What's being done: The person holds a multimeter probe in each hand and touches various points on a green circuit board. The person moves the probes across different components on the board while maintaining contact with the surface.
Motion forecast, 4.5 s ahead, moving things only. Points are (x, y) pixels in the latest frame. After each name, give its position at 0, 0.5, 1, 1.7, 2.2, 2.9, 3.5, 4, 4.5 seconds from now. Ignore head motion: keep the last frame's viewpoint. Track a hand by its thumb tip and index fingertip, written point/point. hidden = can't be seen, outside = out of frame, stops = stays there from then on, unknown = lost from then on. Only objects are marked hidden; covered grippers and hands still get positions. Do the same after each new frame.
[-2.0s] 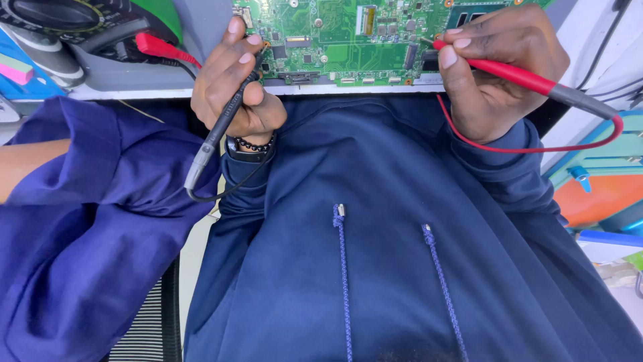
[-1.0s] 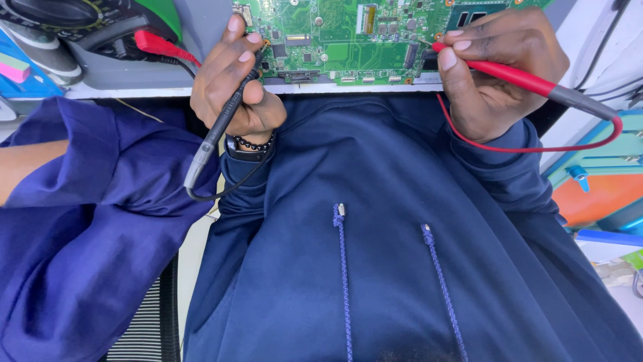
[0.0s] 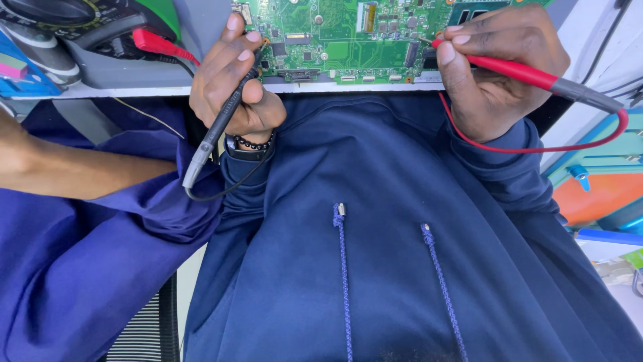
red multimeter probe: (523, 73) (524, 74) (524, 75) (524, 76) (528, 74) (528, 74) (532, 78) (633, 94) (625, 55)
right hand: (450, 36)/(463, 43) (450, 36)/(466, 40) (449, 37)/(465, 42) (450, 40)/(466, 45) (455, 40)/(470, 44) (454, 37)/(470, 42) (456, 42)/(472, 48) (559, 70)/(575, 56) (581, 28)/(586, 23)

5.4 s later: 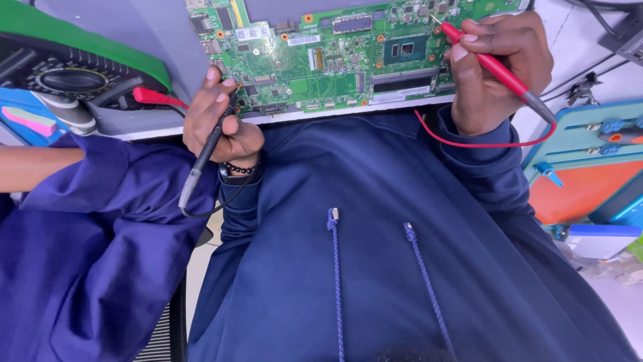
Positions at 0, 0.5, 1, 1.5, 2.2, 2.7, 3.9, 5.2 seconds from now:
red multimeter probe: (496, 68) (486, 71) (489, 71) (490, 69) (492, 68) (490, 67) (490, 69) (471, 83)
right hand: (464, 43)/(470, 42) (459, 41)/(463, 46) (459, 40)/(466, 45) (457, 41)/(467, 43) (462, 39)/(468, 42) (461, 38)/(468, 42) (460, 40)/(466, 44) (445, 47)/(455, 58)

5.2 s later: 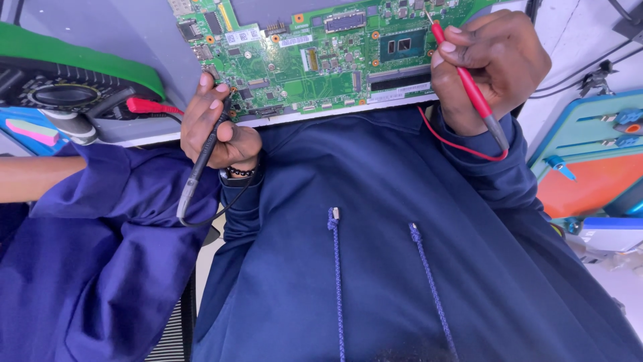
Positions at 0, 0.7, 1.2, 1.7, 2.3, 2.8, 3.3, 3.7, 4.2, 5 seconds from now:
red multimeter probe: (468, 83) (473, 79) (475, 78) (474, 77) (476, 77) (482, 74) (487, 76) (482, 76) stops
right hand: (440, 46)/(451, 57) (443, 41)/(455, 53) (443, 40)/(456, 51) (443, 39)/(456, 51) (445, 41)/(458, 51) (450, 39)/(463, 50) (458, 39)/(468, 49) (452, 34)/(466, 52) stops

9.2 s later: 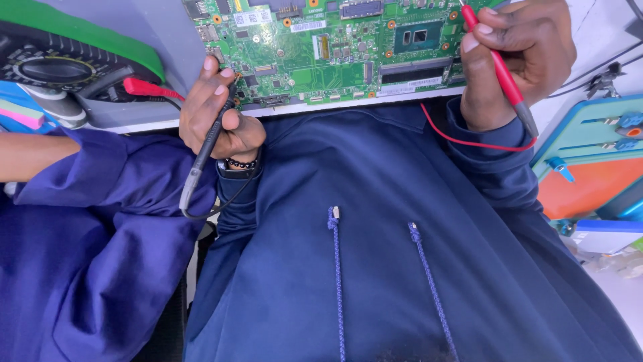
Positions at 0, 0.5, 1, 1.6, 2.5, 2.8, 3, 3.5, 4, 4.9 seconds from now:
red multimeter probe: (499, 66) (499, 67) (500, 67) (501, 67) (500, 65) (501, 65) (500, 64) (497, 64) (501, 63) (516, 52)
right hand: (475, 30)/(486, 38) (473, 32)/(486, 38) (472, 28)/(485, 38) (475, 27)/(489, 37) (473, 27)/(487, 36) (473, 28)/(487, 35) (476, 27)/(486, 35) (473, 27)/(480, 35) (475, 25)/(484, 33) (492, 20)/(497, 22)

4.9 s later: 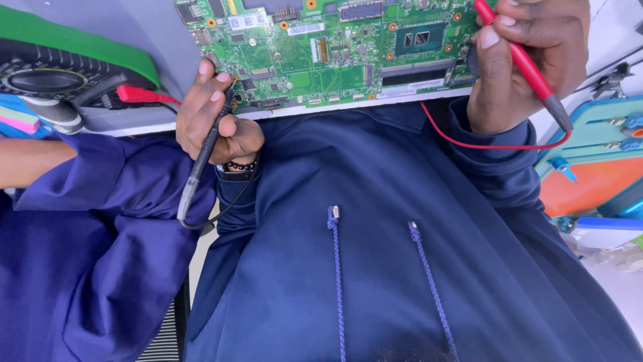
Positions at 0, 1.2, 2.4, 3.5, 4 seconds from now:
red multimeter probe: (521, 60) (517, 63) (515, 65) (512, 66) (509, 65)
right hand: (497, 27)/(503, 28) (486, 26)/(497, 28) (489, 28)/(497, 29) (486, 27)/(493, 31) (483, 27)/(492, 32)

